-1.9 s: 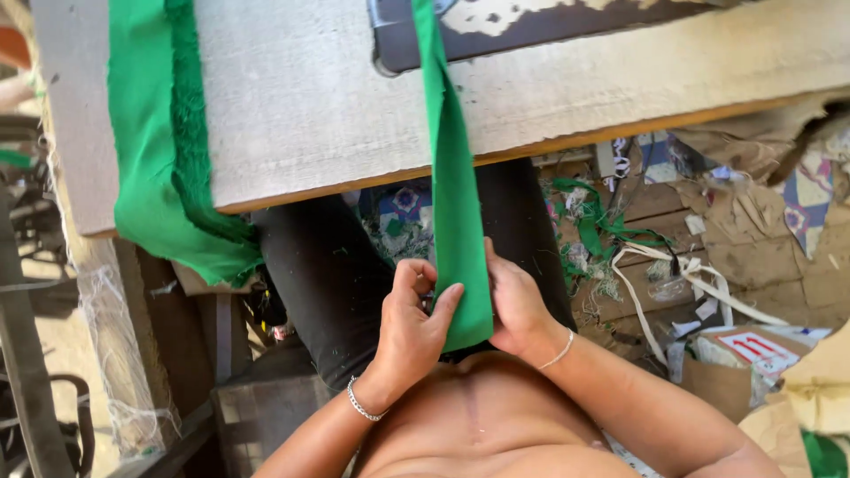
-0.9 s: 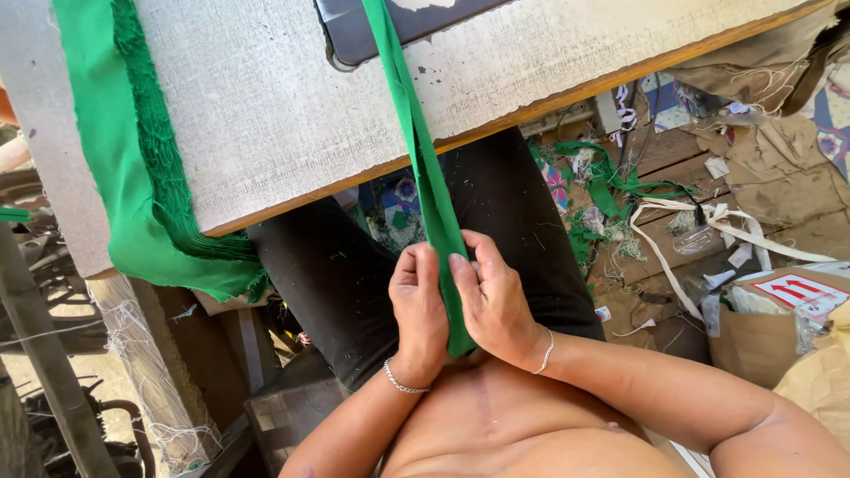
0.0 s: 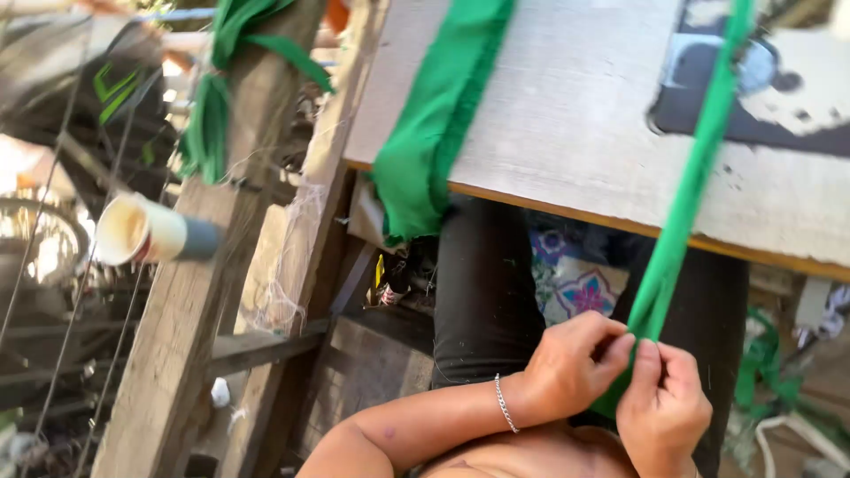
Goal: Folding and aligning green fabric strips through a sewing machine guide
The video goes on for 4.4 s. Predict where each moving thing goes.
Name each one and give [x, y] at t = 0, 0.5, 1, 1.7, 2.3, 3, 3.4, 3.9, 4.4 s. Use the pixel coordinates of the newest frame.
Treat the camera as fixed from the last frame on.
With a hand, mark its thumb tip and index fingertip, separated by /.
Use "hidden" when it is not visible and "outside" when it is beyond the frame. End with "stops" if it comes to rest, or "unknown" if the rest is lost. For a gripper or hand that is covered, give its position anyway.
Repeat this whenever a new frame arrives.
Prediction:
narrow folded green fabric strip: [653, 299] [628, 282] [626, 285] [664, 281] [684, 263] [671, 287] [679, 253] [665, 254] [664, 278]
left hand: [624, 343]/[620, 339] [597, 351]/[596, 337] [596, 335]/[582, 351] [656, 267]/[659, 256] [720, 164]/[721, 130] [685, 250]/[706, 226] [666, 308]/[681, 303] [666, 301]/[653, 302] [705, 186]/[720, 130]
right hand: [648, 346]/[649, 347] [616, 332]/[616, 332] [604, 332]/[600, 319] [657, 355]/[647, 353] [664, 369]/[650, 352] [648, 357]/[651, 349] [655, 358]/[644, 349] [655, 349]/[633, 343] [646, 356]/[638, 347]

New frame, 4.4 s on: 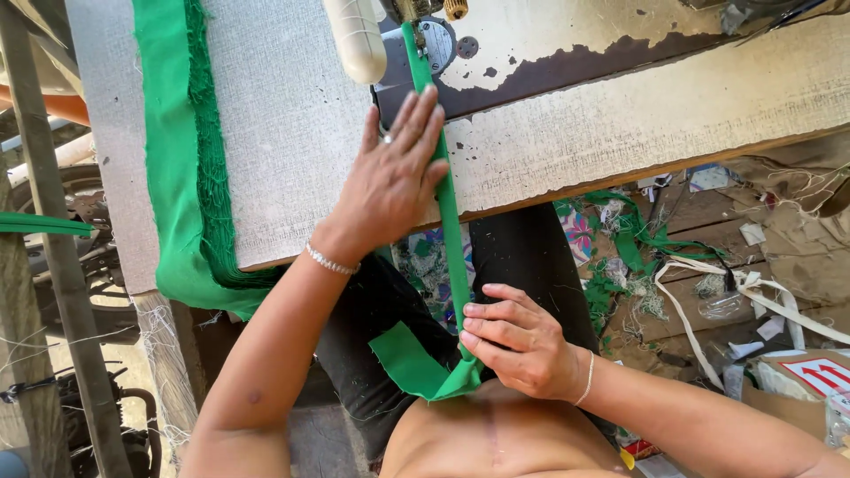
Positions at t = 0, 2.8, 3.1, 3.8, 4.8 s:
narrow folded green fabric strip: [456, 266] [428, 108] [427, 97] [419, 68] [401, 93]
right hand: [469, 346]/[462, 339] [439, 234]/[453, 241] [443, 182]/[438, 191] [421, 171]/[412, 111] [530, 254]/[496, 266]

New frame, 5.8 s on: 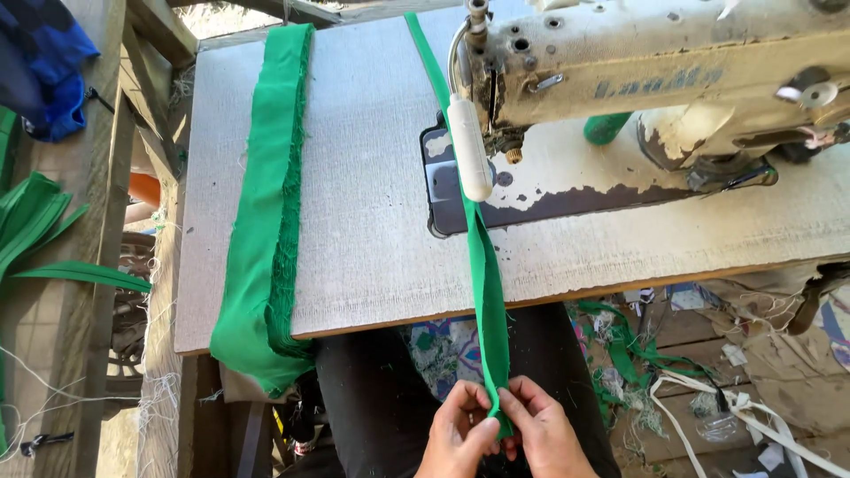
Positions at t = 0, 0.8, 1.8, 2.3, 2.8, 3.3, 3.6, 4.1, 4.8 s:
narrow folded green fabric strip: [477, 232] [480, 239] [478, 259] [478, 276] [475, 255] [479, 219] [482, 208] [480, 198] [483, 212]
left hand: [491, 413]/[485, 412] [495, 416]/[495, 399] [489, 428]/[492, 417] [489, 427]/[485, 418] [480, 438]/[482, 437] [493, 370]/[485, 367] [494, 352]/[486, 351] [473, 298]/[474, 285] [482, 349]/[502, 312]
right hand: [498, 394]/[497, 404] [506, 417]/[504, 425] [500, 430]/[497, 437] [505, 428]/[485, 431] [487, 432]/[483, 417] [497, 426]/[502, 428] [508, 426]/[513, 432] [515, 430]/[518, 436] [519, 427]/[508, 428]

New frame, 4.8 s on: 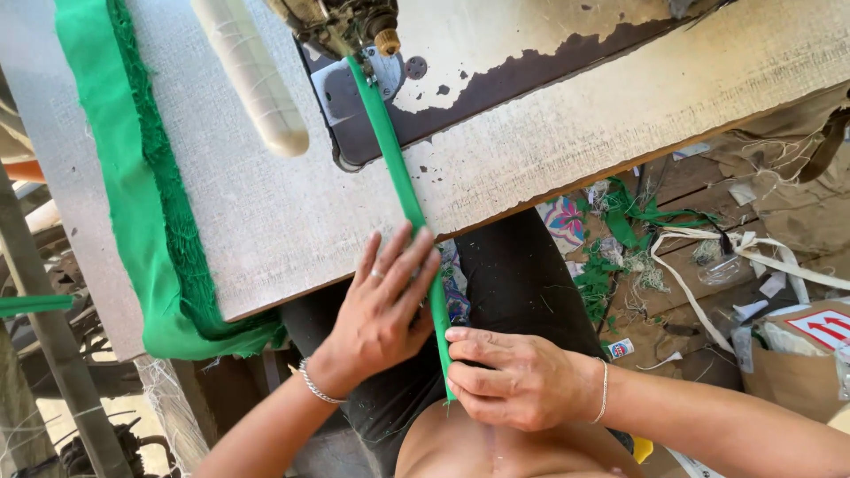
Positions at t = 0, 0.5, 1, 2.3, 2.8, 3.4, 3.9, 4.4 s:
narrow folded green fabric strip: [385, 139] [381, 140] [379, 147] [369, 157] [385, 151] [369, 148] [377, 130] [376, 136]
left hand: [426, 300]/[439, 256] [423, 278]/[429, 265] [440, 324]/[437, 315] [405, 145]/[378, 134] [417, 213]/[411, 186] [418, 266]/[425, 250] [399, 210]/[401, 164] [442, 261]/[429, 212]
right hand: [462, 393]/[455, 391] [458, 402]/[472, 401] [463, 389]/[464, 383] [431, 441]/[434, 433] [446, 419]/[445, 410] [466, 412]/[456, 404] [458, 390]/[462, 387] [450, 400]/[453, 395]

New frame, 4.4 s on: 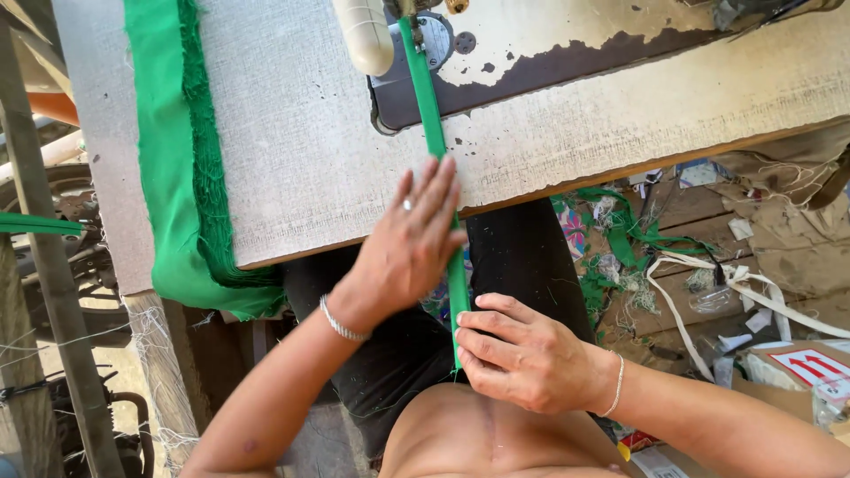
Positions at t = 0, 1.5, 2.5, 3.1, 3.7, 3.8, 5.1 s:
narrow folded green fabric strip: [425, 93] [369, 82] [417, 94] [431, 118] [400, 52] [398, 47] [411, 46]
left hand: [466, 231]/[460, 181] [475, 306]/[495, 277] [470, 305]/[494, 284] [454, 158]/[450, 109] [451, 166]/[449, 121] [456, 190]/[458, 143] outside
right hand: [465, 359]/[466, 356] [475, 338]/[463, 332] [476, 355]/[482, 349] [470, 359]/[471, 355] [453, 289]/[453, 284] [454, 283]/[452, 279] [470, 262]/[457, 261]

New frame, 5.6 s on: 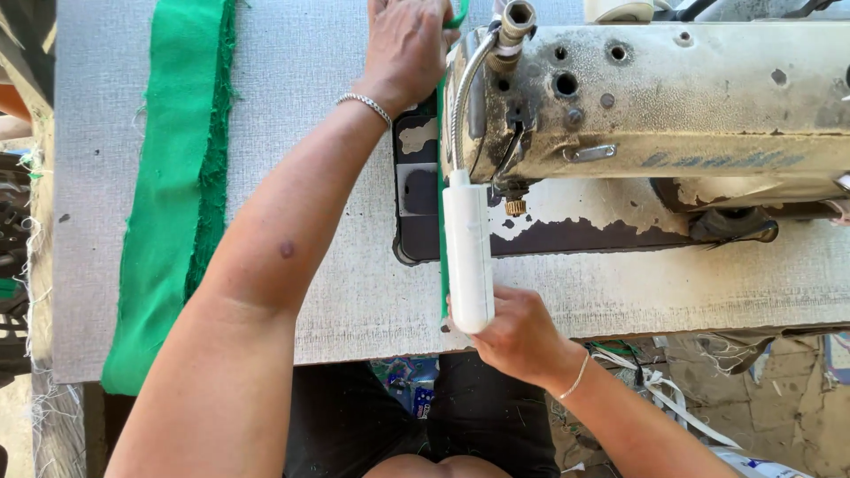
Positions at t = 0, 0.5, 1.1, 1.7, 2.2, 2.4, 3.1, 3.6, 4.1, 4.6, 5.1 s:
narrow folded green fabric strip: [442, 119] [434, 12] [442, 50] [438, 38] [432, 87] [423, 71] [417, 56] stops
wide flat green fabric strip: [173, 159] [173, 159] [173, 159] [173, 159] [173, 159] [173, 159] [173, 159] [186, 161] [182, 167] [175, 162] [153, 185]
left hand: [452, 28]/[444, 34] outside [445, 137]/[449, 123] [428, 80]/[447, 74] [438, 67]/[437, 66] [441, 67]/[431, 60] [163, 313]/[129, 307] [136, 302]/[139, 315] [107, 289]/[108, 307] [153, 314]/[145, 316] [53, 296]/[1, 300]
right hand: [450, 321]/[456, 321] [455, 238]/[445, 252] [455, 263]/[468, 258] [481, 233]/[481, 243] [443, 237]/[450, 208] [442, 239]/[452, 207] [458, 215]/[465, 190] [453, 218]/[457, 202] [459, 215]/[463, 200] [457, 216]/[461, 202] [465, 203]/[465, 189]

